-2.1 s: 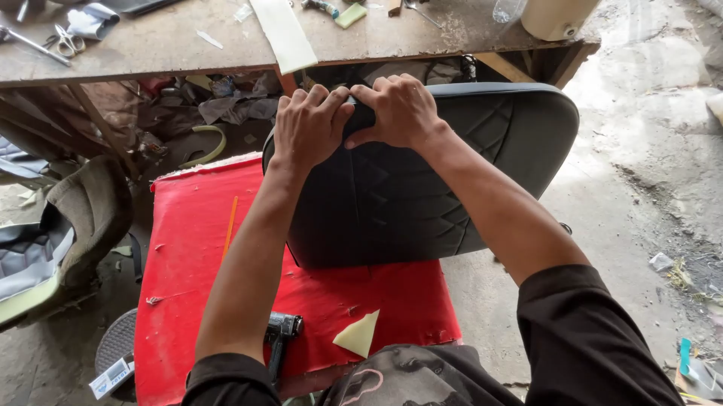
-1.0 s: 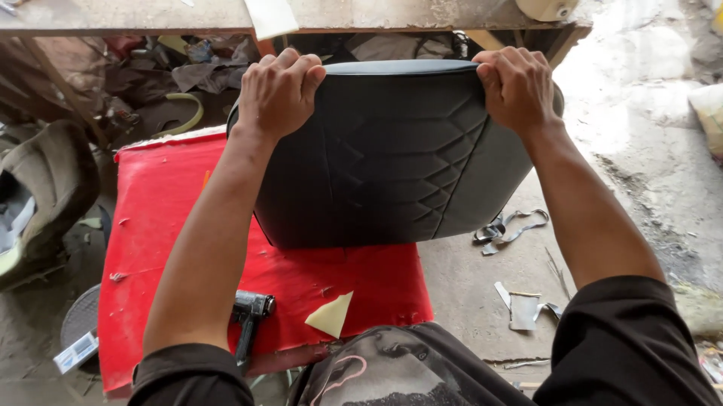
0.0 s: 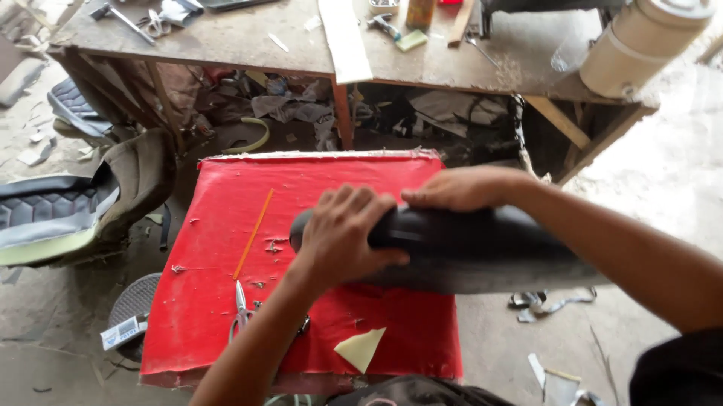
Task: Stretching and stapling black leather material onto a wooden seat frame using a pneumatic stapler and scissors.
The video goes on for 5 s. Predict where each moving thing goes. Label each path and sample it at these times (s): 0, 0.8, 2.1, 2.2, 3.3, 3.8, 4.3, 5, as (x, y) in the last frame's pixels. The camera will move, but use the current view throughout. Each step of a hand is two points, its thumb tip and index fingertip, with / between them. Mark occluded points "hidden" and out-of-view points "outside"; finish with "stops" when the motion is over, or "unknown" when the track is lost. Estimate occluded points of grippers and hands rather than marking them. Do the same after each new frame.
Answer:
black leather seat with wooden frame: (452, 246) (452, 303) (434, 241) (431, 235) (431, 225) (438, 232) (437, 227) (409, 244)
pneumatic stapler: (279, 332) (279, 332) (279, 332) (279, 332) (303, 352) (353, 344) (343, 361) (294, 355)
left hand: (408, 264)/(394, 203) (409, 311)/(388, 272) (415, 303)/(423, 284) (398, 297)/(407, 277) (320, 376)/(319, 380) (365, 376)/(362, 373) (355, 392)/(347, 386) (330, 333)/(302, 331)
right hand: (404, 201)/(420, 221) (410, 269)/(446, 294) (386, 277)/(415, 282) (384, 281)/(409, 285) (365, 313)/(384, 313) (364, 314)/(381, 316) (375, 315)/(389, 313) (430, 340)/(445, 340)

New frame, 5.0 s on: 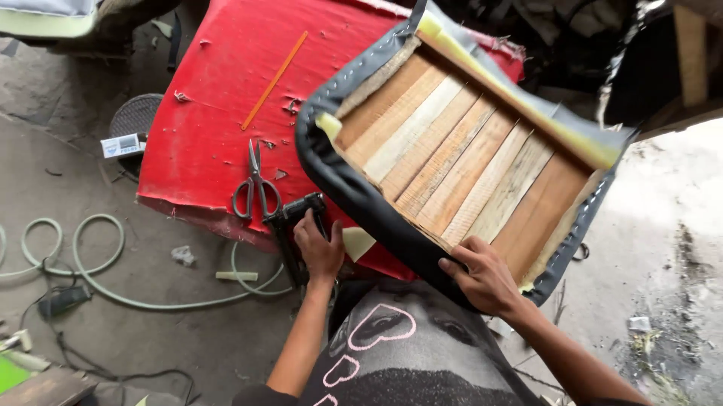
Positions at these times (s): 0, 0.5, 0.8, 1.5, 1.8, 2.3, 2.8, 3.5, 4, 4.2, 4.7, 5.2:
black leather seat with wooden frame: (458, 160) (470, 164) (498, 155) (530, 145) (574, 129) (572, 128) (451, 159) (420, 169) (427, 173) (427, 174) (429, 167) (425, 171)
pneumatic stapler: (296, 231) (307, 235) (307, 235) (307, 235) (307, 235) (300, 230) (301, 244) (290, 298) (342, 290) (345, 288) (328, 301) (197, 199)
left hand: (336, 221)/(308, 209) (477, 259)/(476, 193) (495, 244)/(479, 156) (481, 202)/(453, 144) (376, 213)/(354, 194) (333, 239)/(300, 225) (322, 265)/(288, 241) (298, 327)/(293, 313) (341, 317)/(339, 298) (344, 314)/(341, 303) (328, 326)/(323, 307) (215, 212)/(190, 194)
right hand: (439, 265)/(453, 269) (535, 185)/(488, 208) (532, 154)/(519, 214) (596, 146)/(569, 194) (657, 136)/(635, 176) (707, 126)/(685, 154) (496, 163)/(507, 203) (344, 248)/(366, 255) (346, 249)/(365, 254) (347, 250)/(365, 253) (349, 245)/(366, 250) (311, 219)/(333, 222)

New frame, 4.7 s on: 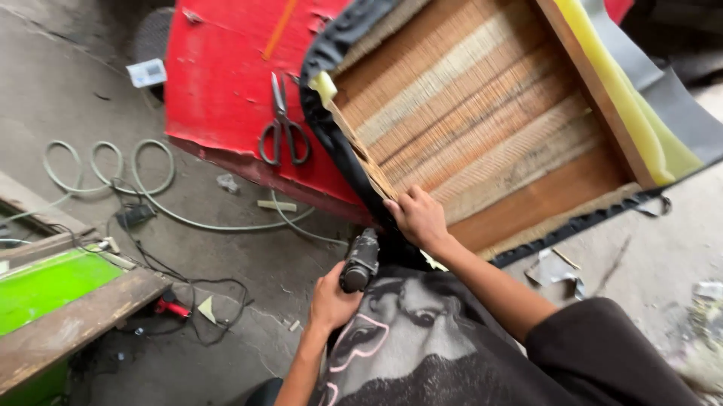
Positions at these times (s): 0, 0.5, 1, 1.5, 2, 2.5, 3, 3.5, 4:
black leather seat with wooden frame: (491, 113) (487, 121) (477, 112) (552, 88) (618, 77) (567, 97) (476, 119) (503, 126) (499, 131)
pneumatic stapler: (359, 265) (223, 146) (222, 132) (222, 132) (222, 132) (222, 132) (235, 121) (243, 167) (328, 192)
left hand: (359, 290)/(355, 268) (243, 160)/(217, 140) (311, 145)/(286, 102) (520, 168)/(582, 83) (609, 106)/outside (450, 56)/outside (273, 151)/(234, 124) (264, 174)/(259, 185) (329, 216)/(323, 225)
right hand: (385, 204)/(404, 209) (344, 173)/(369, 177) (446, 140)/(456, 169) (573, 44)/(571, 107) outside/(660, 95) (605, 64)/(608, 123) (393, 160)/(409, 186) (369, 175)/(387, 191) (370, 179)/(386, 193)

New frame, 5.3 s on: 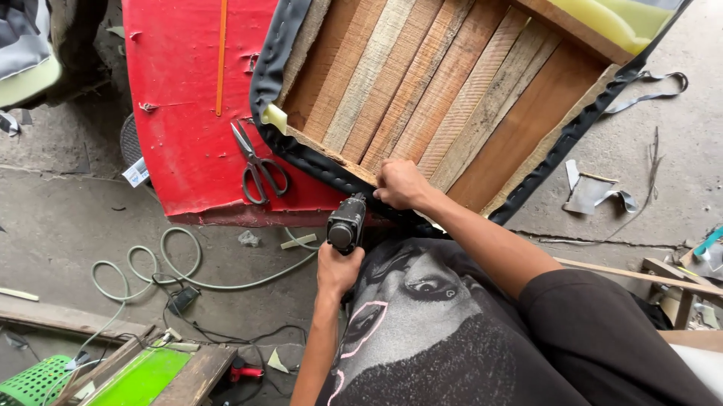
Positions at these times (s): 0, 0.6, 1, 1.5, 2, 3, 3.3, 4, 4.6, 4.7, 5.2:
black leather seat with wooden frame: (446, 81) (446, 82) (447, 75) (446, 81) (444, 69) (430, 63) (412, 76) (414, 76) (422, 76) (422, 76) (421, 94)
pneumatic stapler: (346, 228) (374, 237) (291, 233) (194, 180) (211, 178) stops
large metal scissors: (255, 164) (255, 164) (255, 164) (255, 164) (262, 173) (368, 222) (427, 252) (485, 238) (474, 236) (471, 236) (437, 226)
left hand: (354, 250)/(346, 259) (377, 259)/(374, 254) (309, 252)/(301, 251) (255, 180)/(229, 164) (271, 198)/(269, 198) (394, 234)/(383, 234) (449, 266)/(443, 253) (506, 247)/(509, 225) (498, 242)/(493, 225) (493, 242)/(489, 226) (455, 228)/(453, 215)
right hand: (376, 197)/(382, 191) (375, 194)/(380, 191) (446, 178)/(449, 172) (500, 206)/(496, 219) (537, 180)/(534, 191) (515, 196)/(542, 210) (446, 218)/(449, 209) (444, 199)/(449, 189) (447, 193)/(456, 190) (446, 193)/(455, 191) (451, 204)/(460, 201)

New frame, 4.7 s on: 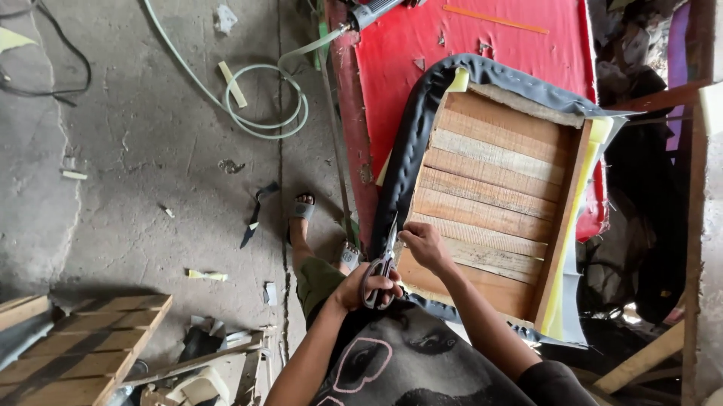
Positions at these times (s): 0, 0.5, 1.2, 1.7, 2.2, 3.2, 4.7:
black leather seat with wooden frame: (495, 197) (492, 199) (492, 195) (496, 187) (502, 185) (513, 169) (508, 178)
large metal scissors: (384, 266) (388, 234) (397, 191) (412, 140) (411, 113) (394, 96) (404, 77)
long black leather strip: hidden (408, 215) (416, 198) (421, 177) (415, 175) (457, 105) (442, 97)
left hand: (392, 286)/(398, 280) (397, 250)/(401, 245) (409, 208)/(411, 205) (418, 153)/(418, 150) (417, 123)/(421, 126) (385, 99)/(402, 111) (397, 78)/(401, 92)
right hand: (401, 236)/(402, 244) (409, 241)/(412, 249) (415, 243)/(417, 251) (412, 246)/(422, 261) (402, 248)/(410, 263) (439, 78)/(444, 95) (424, 79)/(417, 92)

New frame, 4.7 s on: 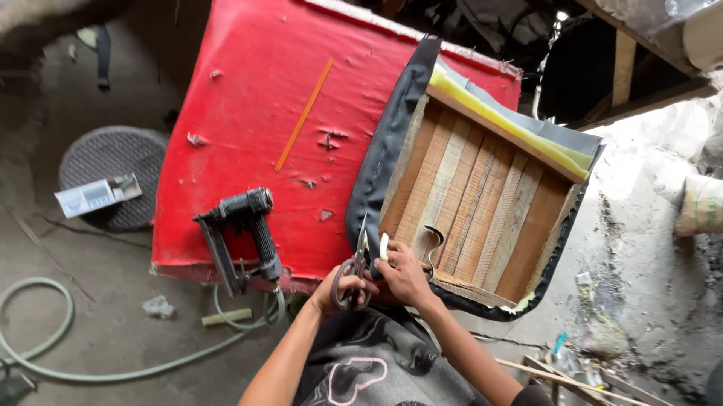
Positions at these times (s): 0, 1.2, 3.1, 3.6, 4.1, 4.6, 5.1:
large metal scissors: (357, 264) (393, 146) (436, 80) (448, 62) (453, 5) (330, 156) (322, 154)
long black leather strip: (395, 248) (408, 229) hidden hidden (409, 275) (436, 373) outside
left hand: (367, 286)/(374, 278) (389, 180)/(388, 174) (418, 114)/(419, 113) (433, 92)/(435, 92) (442, 44)/(441, 37) (328, 166)/(311, 177) (388, 219)/(391, 219)
right hand: (375, 260)/(382, 268) (410, 278)/(416, 293) unknown

